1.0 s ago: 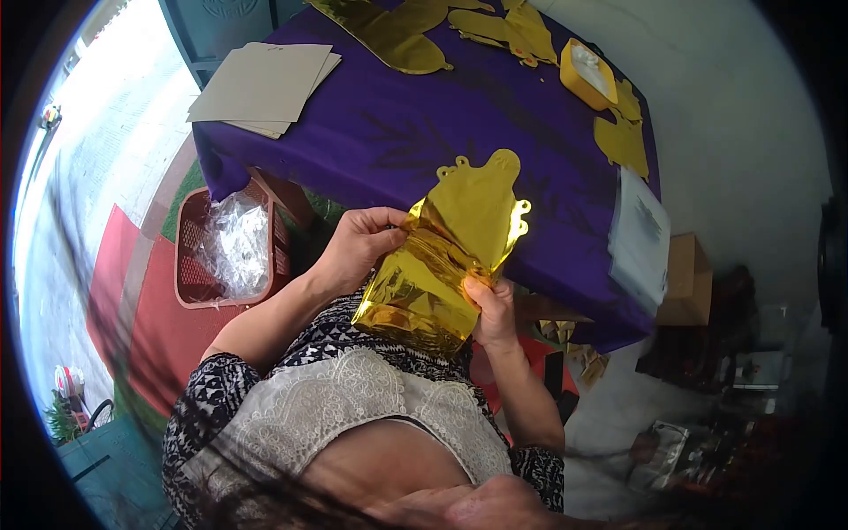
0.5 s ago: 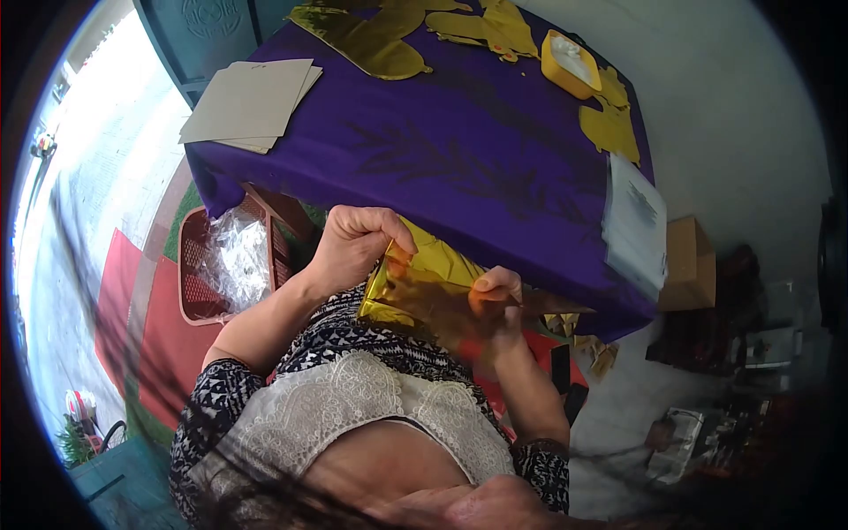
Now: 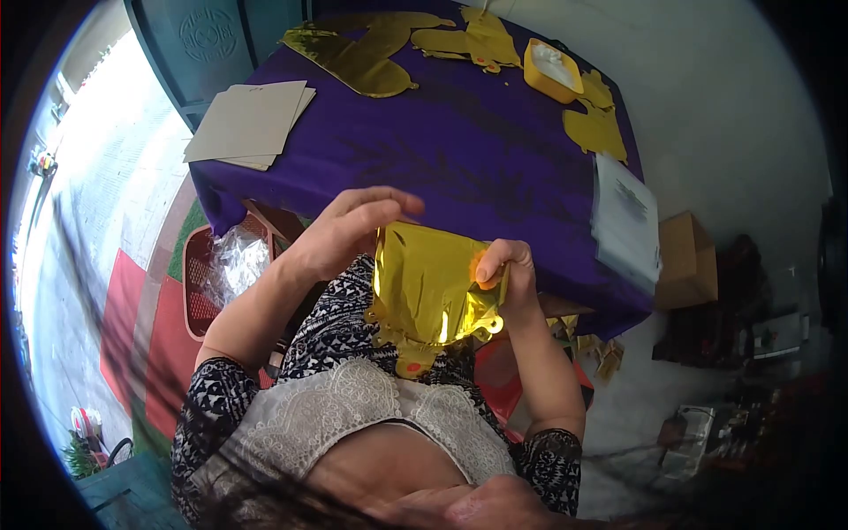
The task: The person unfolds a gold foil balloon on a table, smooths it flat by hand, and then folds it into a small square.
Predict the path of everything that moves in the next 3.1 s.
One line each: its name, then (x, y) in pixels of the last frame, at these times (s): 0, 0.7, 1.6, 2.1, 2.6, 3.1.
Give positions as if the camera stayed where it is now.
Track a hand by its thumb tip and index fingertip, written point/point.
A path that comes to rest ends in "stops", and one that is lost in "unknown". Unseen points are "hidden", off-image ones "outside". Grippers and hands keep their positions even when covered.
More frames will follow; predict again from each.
gold foil balloon: (435, 288) (445, 247) (471, 139) (478, 136) (479, 114) (488, 120)
left hand: (396, 205)/(420, 208) (411, 198)/(418, 208) (435, 80)/(464, 114) (456, 126)/(467, 113) (454, 121)/(463, 103) (468, 130)/(477, 110)
right hand: (485, 258)/(484, 280) (525, 193)/(485, 215) (519, 117)/(510, 127) (526, 118)/(520, 124) (499, 172)/(498, 142) (498, 142)/(504, 128)

